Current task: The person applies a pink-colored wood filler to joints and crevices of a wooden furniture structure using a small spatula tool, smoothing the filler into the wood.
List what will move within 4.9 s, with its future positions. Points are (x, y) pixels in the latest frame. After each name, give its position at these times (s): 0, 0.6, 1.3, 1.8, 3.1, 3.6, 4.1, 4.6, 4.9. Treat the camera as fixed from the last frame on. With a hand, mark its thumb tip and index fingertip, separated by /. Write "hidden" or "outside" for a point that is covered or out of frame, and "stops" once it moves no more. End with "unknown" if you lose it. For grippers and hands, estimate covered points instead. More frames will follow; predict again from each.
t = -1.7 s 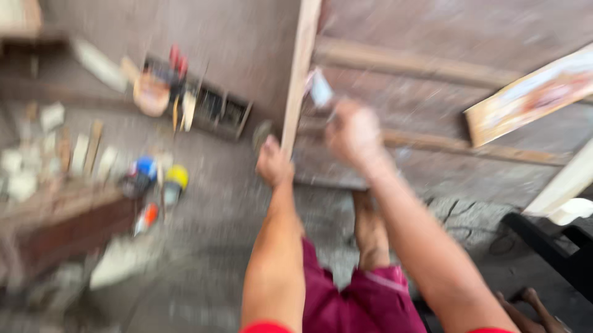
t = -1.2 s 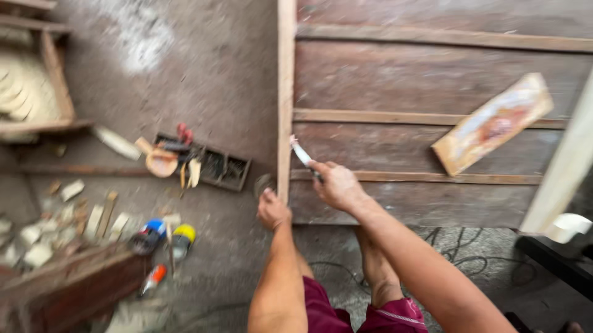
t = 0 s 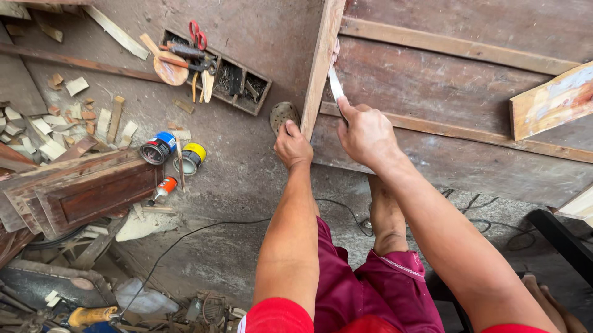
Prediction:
small putty knife with black handle: (339, 95) (339, 104) (350, 67) (351, 81) (352, 84) (357, 67) (366, 46) (362, 69) (364, 65)
right hand: (344, 116)/(343, 94) (343, 125)/(343, 100) (349, 90)/(352, 60) (354, 106)/(354, 78) (370, 113)/(355, 85) (388, 79)/(366, 61) (395, 60)/(374, 36) (388, 83)/(366, 66) (390, 75)/(375, 55)

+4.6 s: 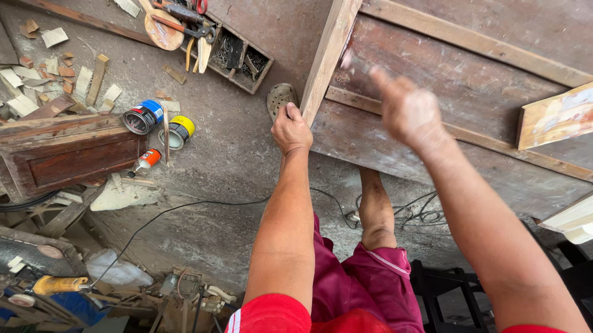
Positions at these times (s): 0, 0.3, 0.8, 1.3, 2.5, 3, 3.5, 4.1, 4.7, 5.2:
small putty knife with black handle: (369, 70) (372, 67) (368, 53) (363, 73) (373, 76) (379, 61) (373, 59) (365, 56) (355, 56) (348, 56)
left hand: (291, 102)/(294, 107) (290, 104)/(293, 109) (290, 102)/(293, 106) (289, 98)/(291, 101) (295, 97)/(297, 101) (301, 92)/(306, 97) (302, 90)/(308, 96) (303, 88)/(307, 92) (301, 87)/(305, 91) (300, 84)/(305, 89)
right hand: (394, 89)/(373, 67) (396, 80)/(383, 57) (386, 74)/(381, 49) (392, 88)/(381, 59) (398, 87)/(379, 68) (405, 58)/(392, 59) unknown

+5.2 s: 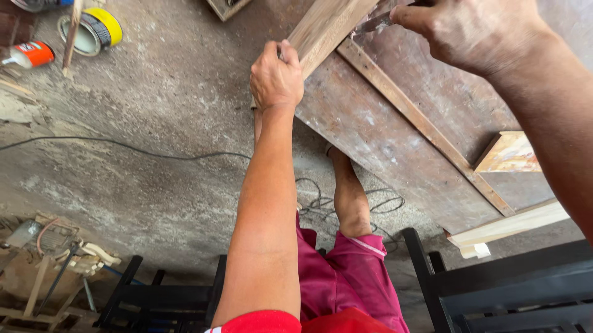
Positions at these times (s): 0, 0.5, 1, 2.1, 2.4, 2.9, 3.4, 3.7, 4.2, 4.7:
small putty knife with black handle: (385, 19) (396, 21) outside (392, 23) (398, 22) (397, 20) (414, 22) (422, 22) (407, 20) (369, 60)
left hand: (285, 42)/(283, 53) (285, 42)/(283, 52) (284, 40)/(283, 52) (288, 42)/(287, 53) (287, 42)/(285, 50) (284, 43)/(282, 51) (280, 45)/(279, 54) (278, 49)/(276, 59) stops
right hand: (427, 8)/(401, 10) (433, 11)/(413, 14) outside/(442, 1) (426, 21)/(406, 16) (429, 20)/(420, 20) (437, 14)/(420, 11) unknown

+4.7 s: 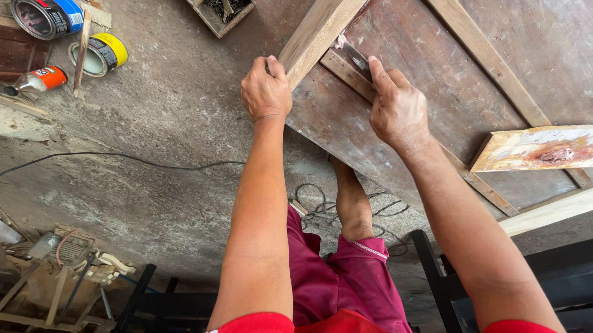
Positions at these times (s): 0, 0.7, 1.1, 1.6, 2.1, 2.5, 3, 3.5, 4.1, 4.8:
small putty knife with black handle: (362, 65) (363, 70) (379, 49) (366, 67) (373, 84) (471, 178) (461, 165) (452, 193) (427, 160) (449, 171)
left hand: (272, 57)/(272, 66) (275, 58)/(273, 66) (272, 60)/(271, 69) (273, 57)/(271, 66) (254, 55)/(253, 62) (229, 50)/(228, 57) (232, 40)/(230, 52) (231, 49)/(232, 59) (230, 43)/(232, 55) (227, 41)/(226, 50)
right hand: (388, 91)/(373, 57) (397, 87)/(379, 58) (397, 82)/(388, 54) (395, 85)/(383, 55) (394, 111)/(389, 88) (464, 191)/(471, 179) (454, 183)/(466, 170) (449, 180)/(473, 167) (424, 170)/(435, 164) (440, 186)/(455, 173)

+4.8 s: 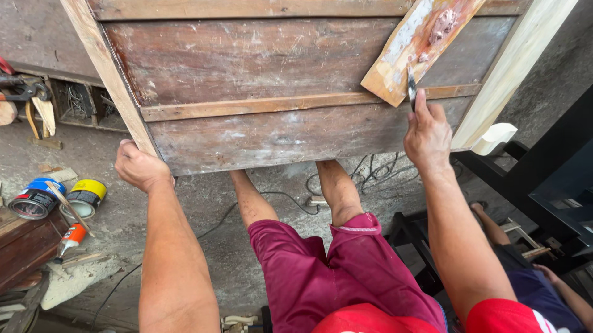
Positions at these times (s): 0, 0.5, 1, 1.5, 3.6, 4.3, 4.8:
small putty knife with black handle: (411, 90) (422, 85) (194, 102) (153, 97) hidden (166, 76) (177, 91)
left hand: (124, 144)/(138, 142) (130, 138)/(141, 136) (138, 137)/(151, 137) (143, 133)/(157, 132) (145, 136)/(158, 137) (146, 136)/(157, 136) (141, 134)/(154, 134)
right hand: (412, 113)/(419, 87) (431, 116)/(428, 99) (228, 97)/(203, 97) (170, 81)/(159, 85) (183, 42)/(187, 46) (199, 75)/(172, 69) (203, 79)/(177, 74)

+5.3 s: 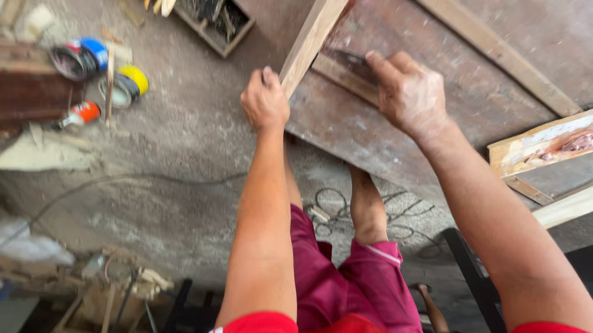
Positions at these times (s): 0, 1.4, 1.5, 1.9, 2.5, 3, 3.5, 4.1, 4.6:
small putty knife with black handle: (359, 61) (435, 173) (464, 180) (539, 161) (528, 138) (456, 146) (346, 75) (340, 63) (338, 61)
left hand: (267, 64)/(269, 73) (263, 49)/(262, 51) (258, 41)/(261, 52) (311, 106)/(293, 56) (301, 112)/(267, 55) (307, 117)/(276, 63) (280, 49)/(280, 62) stops
right hand: (394, 71)/(380, 50) (438, 189)/(445, 177) (461, 196)/(470, 187) (535, 174)/(544, 163) (529, 159)/(534, 146) (459, 163)/(459, 154) (348, 95)/(349, 80) (335, 95)/(344, 71) (335, 87)/(342, 66)

